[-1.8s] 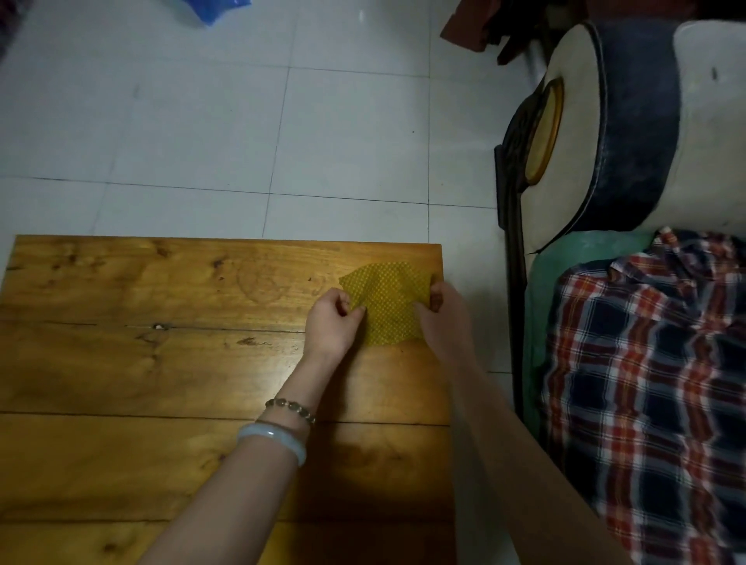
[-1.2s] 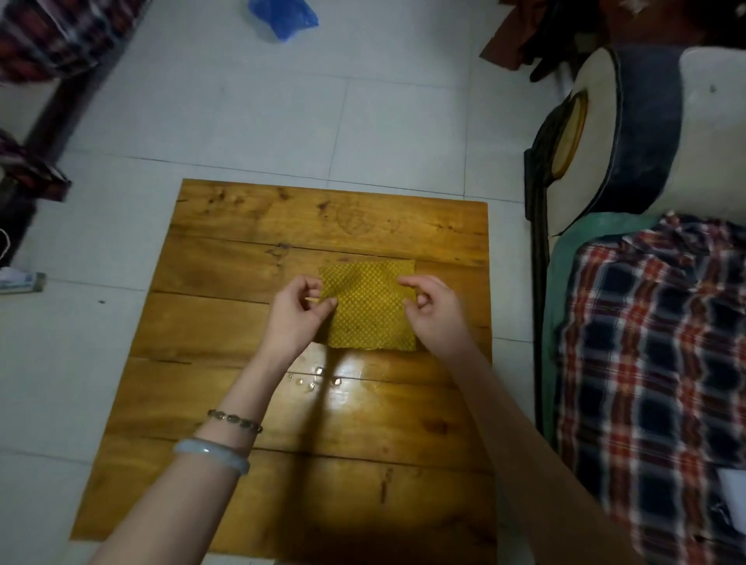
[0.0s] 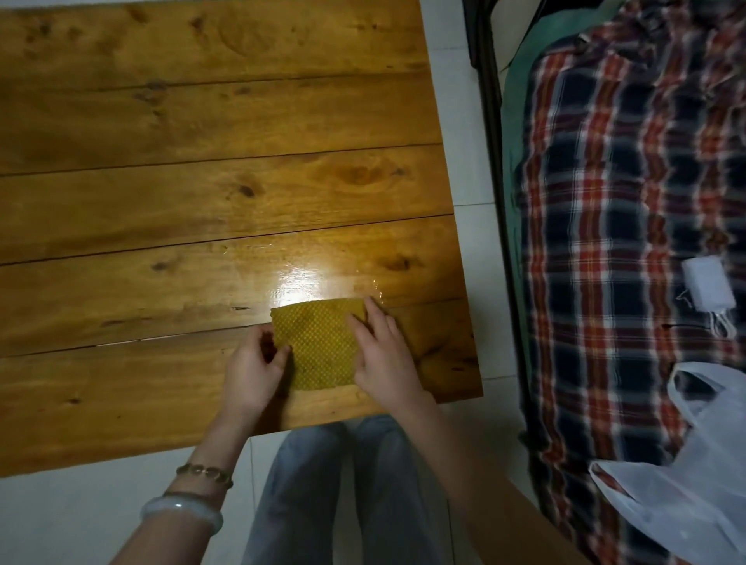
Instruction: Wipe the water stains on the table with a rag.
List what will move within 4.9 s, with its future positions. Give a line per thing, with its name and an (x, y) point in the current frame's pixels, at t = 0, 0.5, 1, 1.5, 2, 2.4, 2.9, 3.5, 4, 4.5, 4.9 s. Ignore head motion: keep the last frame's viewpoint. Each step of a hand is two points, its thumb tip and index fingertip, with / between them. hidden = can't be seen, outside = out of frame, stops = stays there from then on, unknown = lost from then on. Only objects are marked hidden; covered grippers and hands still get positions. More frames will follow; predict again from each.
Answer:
yellow textured rag: (321, 343) (321, 340) (388, 314) (383, 278) (331, 241) (380, 245) (240, 234) (323, 251) (231, 270) (310, 249) (340, 335)
left hand: (289, 345)/(283, 334) (271, 369)/(255, 326) (311, 365)/(269, 314) (311, 355)/(270, 317) (311, 365)/(274, 313) (261, 323)/(222, 287) (206, 338)/(152, 297) (218, 343)/(167, 298) (212, 354)/(149, 310) (258, 375)/(196, 330) (264, 391)/(201, 351)
right hand: (358, 353)/(347, 311) (297, 371)/(288, 330) (366, 334)/(360, 298) (358, 301)/(357, 259) (305, 259)/(302, 225) (356, 254)/(357, 220) (213, 254)/(213, 219) (296, 266)/(293, 233) (204, 295)/(196, 262) (280, 263)/(283, 229) (318, 360)/(304, 327)

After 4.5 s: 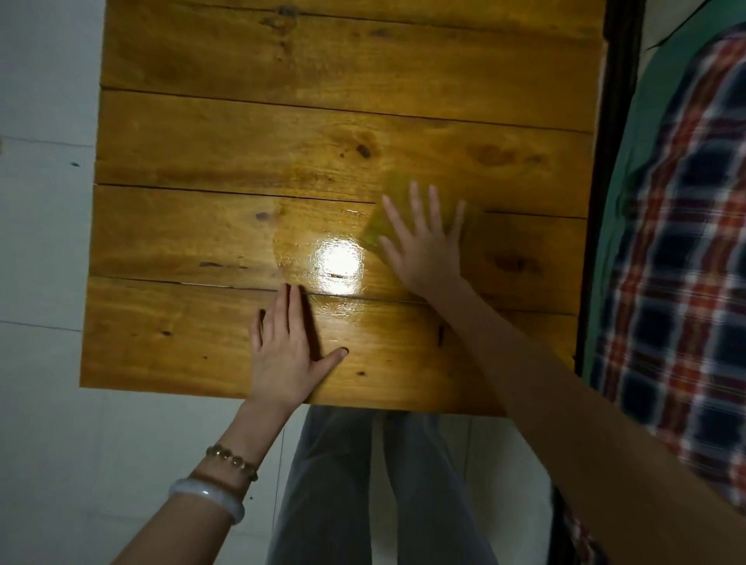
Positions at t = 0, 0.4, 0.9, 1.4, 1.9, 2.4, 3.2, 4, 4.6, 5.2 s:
yellow textured rag: (418, 227) (432, 325) (477, 306) (319, 238) (437, 160) (387, 170) (313, 292) (431, 324) (414, 319) (366, 221)
left hand: (347, 349)/(291, 289) (347, 364)/(292, 311) (350, 362)/(296, 311) (293, 329)/(236, 281) (299, 303)/(251, 250) (301, 306)/(250, 245) (274, 342)/(229, 264) (307, 357)/(254, 292) (311, 362)/(254, 290) (314, 358)/(254, 287)
right hand: (385, 236)/(393, 199) (405, 345)/(396, 308) (440, 310)/(451, 271) (293, 264)/(282, 227) (406, 169)/(416, 134) (355, 179)/(369, 144) (296, 317)/(279, 282) (399, 347)/(392, 305) (386, 345)/(379, 302) (331, 244)/(331, 198)

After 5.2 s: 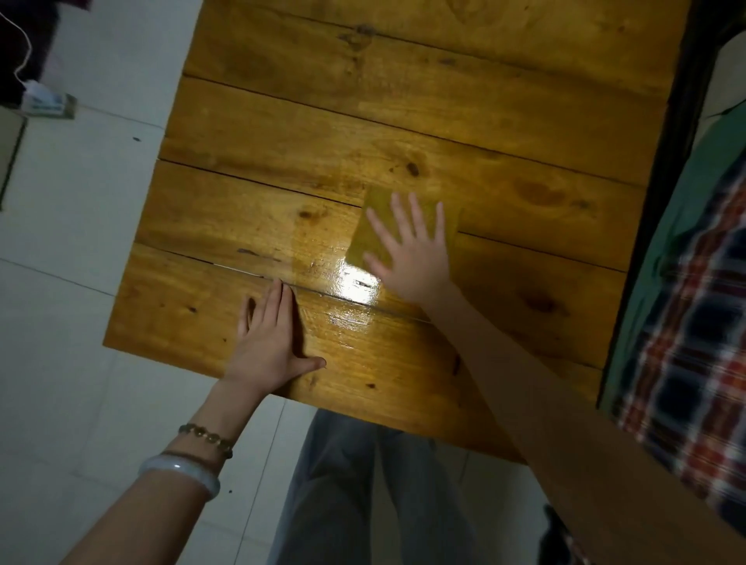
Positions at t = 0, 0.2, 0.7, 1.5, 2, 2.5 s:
yellow textured rag: (403, 237) (419, 301) (464, 322) (458, 317) (540, 212) (632, 85)
left hand: (329, 361)/(285, 280) (335, 349)/(283, 278) (430, 302)/(402, 286) (425, 299)/(420, 304) (501, 193)/(492, 189) (590, 74)/(592, 63)
right hand: (365, 253)/(374, 208) (388, 326)/(390, 282) (506, 326)/(521, 307) (505, 315)/(508, 310) (603, 212)/(607, 211) (694, 77)/(701, 73)

